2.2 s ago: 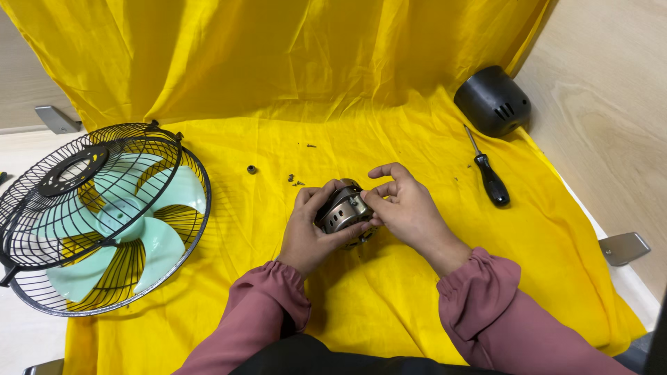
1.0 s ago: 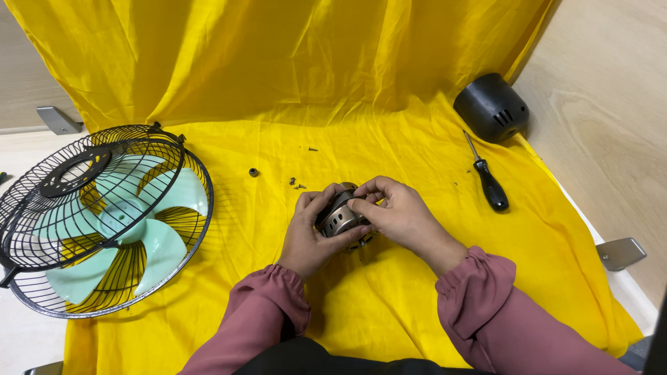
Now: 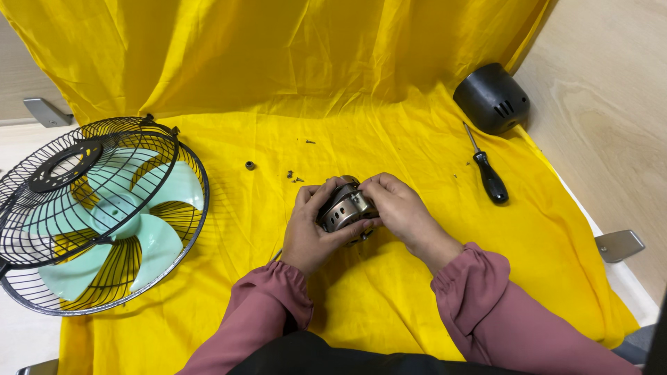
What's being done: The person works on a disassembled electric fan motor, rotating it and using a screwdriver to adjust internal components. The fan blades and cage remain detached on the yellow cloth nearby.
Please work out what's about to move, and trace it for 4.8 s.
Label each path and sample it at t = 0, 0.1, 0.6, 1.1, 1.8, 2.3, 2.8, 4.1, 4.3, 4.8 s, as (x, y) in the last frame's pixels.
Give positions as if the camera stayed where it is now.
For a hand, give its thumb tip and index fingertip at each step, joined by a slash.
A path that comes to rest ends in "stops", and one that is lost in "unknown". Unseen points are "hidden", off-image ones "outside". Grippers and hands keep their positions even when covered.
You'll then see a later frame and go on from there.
right hand: (367, 182)/(361, 190) (367, 184)/(360, 191) (362, 192)/(359, 196) (364, 191)/(361, 197) (354, 198)/(362, 197) (361, 200)/(365, 199) (358, 205)/(368, 198) (360, 196)/(371, 199) (360, 195)/(370, 198) (358, 202)/(370, 200)

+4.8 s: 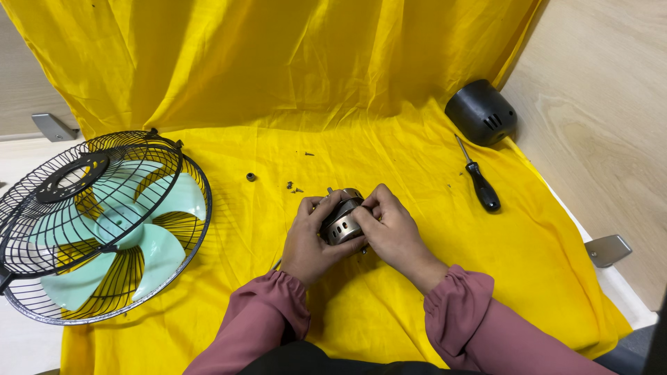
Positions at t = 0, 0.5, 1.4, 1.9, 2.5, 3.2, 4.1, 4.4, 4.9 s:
left hand: (363, 241)/(341, 193) (363, 243)/(344, 193) (366, 245)/(344, 197) (367, 249)/(345, 198) (366, 247)/(345, 196) (367, 247)/(346, 199) (361, 242)/(334, 196) (348, 233)/(324, 192) (345, 234)/(323, 190)
right hand: (356, 212)/(368, 210) (359, 208)/(364, 214) (360, 212)/(363, 212) (363, 215)/(366, 214) (356, 219)/(364, 214) (361, 217)/(371, 216) (385, 199)/(374, 206) (356, 230)/(352, 212) (338, 238)/(342, 205)

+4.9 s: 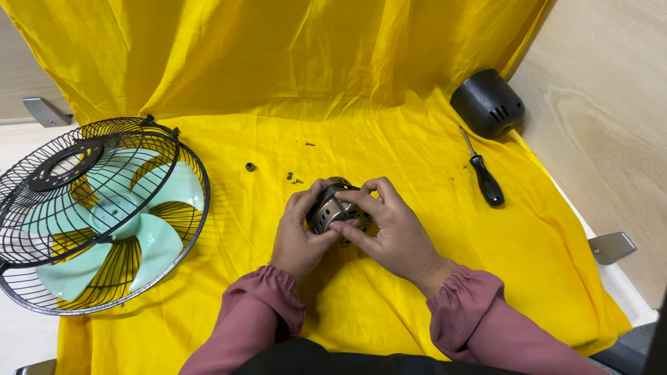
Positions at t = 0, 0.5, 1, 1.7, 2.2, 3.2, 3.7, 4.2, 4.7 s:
metal fan motor: (335, 210) (336, 210) (335, 210) (333, 211) (337, 212) (346, 217) (349, 217) (335, 229) (363, 232)
left hand: (345, 226)/(323, 181) (347, 226)/(325, 182) (346, 226)/(321, 183) (351, 226)/(328, 184) (353, 228)/(332, 186) (357, 237)/(339, 188) (367, 237)/(321, 183) (351, 254)/(315, 204) (382, 250)/(354, 216)
right hand: (338, 231)/(342, 197) (335, 225)/(344, 197) (337, 213)/(345, 192) (342, 217)/(345, 200) (346, 216)/(347, 197) (363, 222)/(379, 208) (359, 250)/(379, 217) (357, 256)/(369, 235) (359, 274)/(378, 209)

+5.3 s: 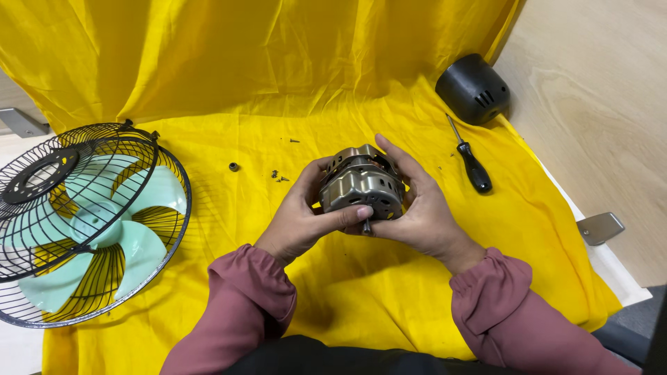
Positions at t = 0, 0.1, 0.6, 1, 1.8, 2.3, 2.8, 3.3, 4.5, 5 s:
metal fan motor: (362, 185) (362, 184) (358, 221) (349, 217) (351, 223) (355, 211) (363, 204) (368, 194) (336, 237) (308, 219)
left hand: (363, 213)/(348, 164) (360, 211)/(345, 161) (368, 261)/(348, 197) (351, 254)/(339, 192) (265, 198)/(281, 216) (288, 219)/(309, 204) (299, 224)/(311, 230) (344, 196)/(332, 162) (335, 272)/(316, 212) (329, 243)/(281, 209)
right hand: (363, 228)/(379, 141) (363, 224)/(385, 132) (365, 260)/(346, 175) (361, 254)/(358, 171) (357, 260)/(354, 195) (360, 248)/(363, 183) (369, 239)/(382, 177) (386, 215)/(373, 183) (344, 272)/(345, 206) (369, 218)/(375, 190)

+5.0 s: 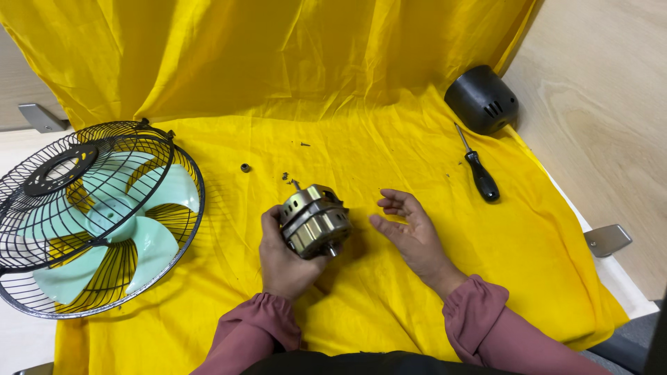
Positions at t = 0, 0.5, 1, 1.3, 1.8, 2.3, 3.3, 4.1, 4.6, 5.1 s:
metal fan motor: (314, 221) (297, 212) (350, 244) (373, 239) (368, 225) (365, 229) (367, 224) (371, 186) (365, 207) (347, 219)
long metal bolt: (270, 258) (270, 258) (270, 258) (270, 258) (270, 264) (270, 269) hidden (403, 147) (385, 175) (373, 207)
left hand: (334, 245)/(287, 210) (326, 228)/(271, 205) (344, 268)/(327, 214) (365, 266)/(352, 211) (356, 256)/(346, 213) (353, 252)/(343, 207) (354, 263)/(340, 213) (385, 227)/(348, 157) (354, 220)/(349, 181) (348, 237)/(331, 197)
right hand: (375, 222)/(381, 194) (365, 271)/(390, 207) (398, 212)/(397, 195) (372, 219)/(376, 194) (279, 273)/(266, 270) (283, 264)/(275, 264) (266, 248)/(267, 242) (419, 136)/(416, 133) (398, 165)/(395, 161) (381, 196)/(380, 192)

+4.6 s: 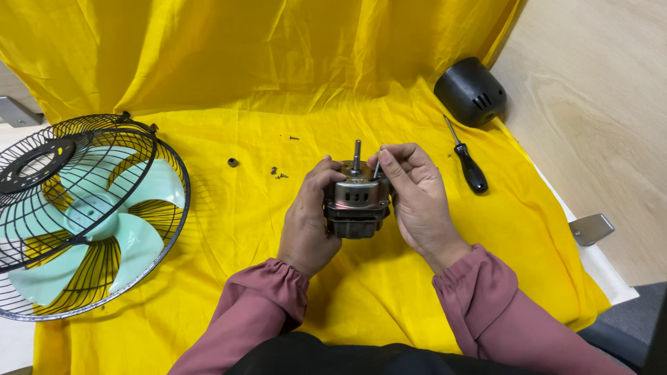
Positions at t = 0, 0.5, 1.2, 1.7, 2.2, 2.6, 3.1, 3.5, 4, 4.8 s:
metal fan motor: (356, 200) (338, 212) (338, 213) (338, 213) (318, 193) (322, 191) (323, 196) (317, 202) (330, 202) (332, 201)
long metal bolt: (376, 168) (364, 200) (362, 209) (361, 213) hidden hidden hidden hidden hidden hidden
left hand: (345, 214)/(339, 174) (339, 230)/(322, 191) (337, 228)/(321, 190) (338, 229)/(320, 190) (325, 218)/(297, 175) (323, 220)/(297, 173) (329, 225)/(297, 178) (329, 233)/(298, 184) (330, 242)/(313, 165) (332, 233)/(328, 177)
right hand: (389, 158)/(386, 154) (372, 189)/(371, 185) (367, 205)/(366, 200) (363, 212)/(362, 208) (343, 238)/(335, 174) (342, 229)/(350, 164) (333, 230)/(335, 170) (331, 239)/(326, 177) (344, 231)/(334, 180) (350, 230)/(347, 173)

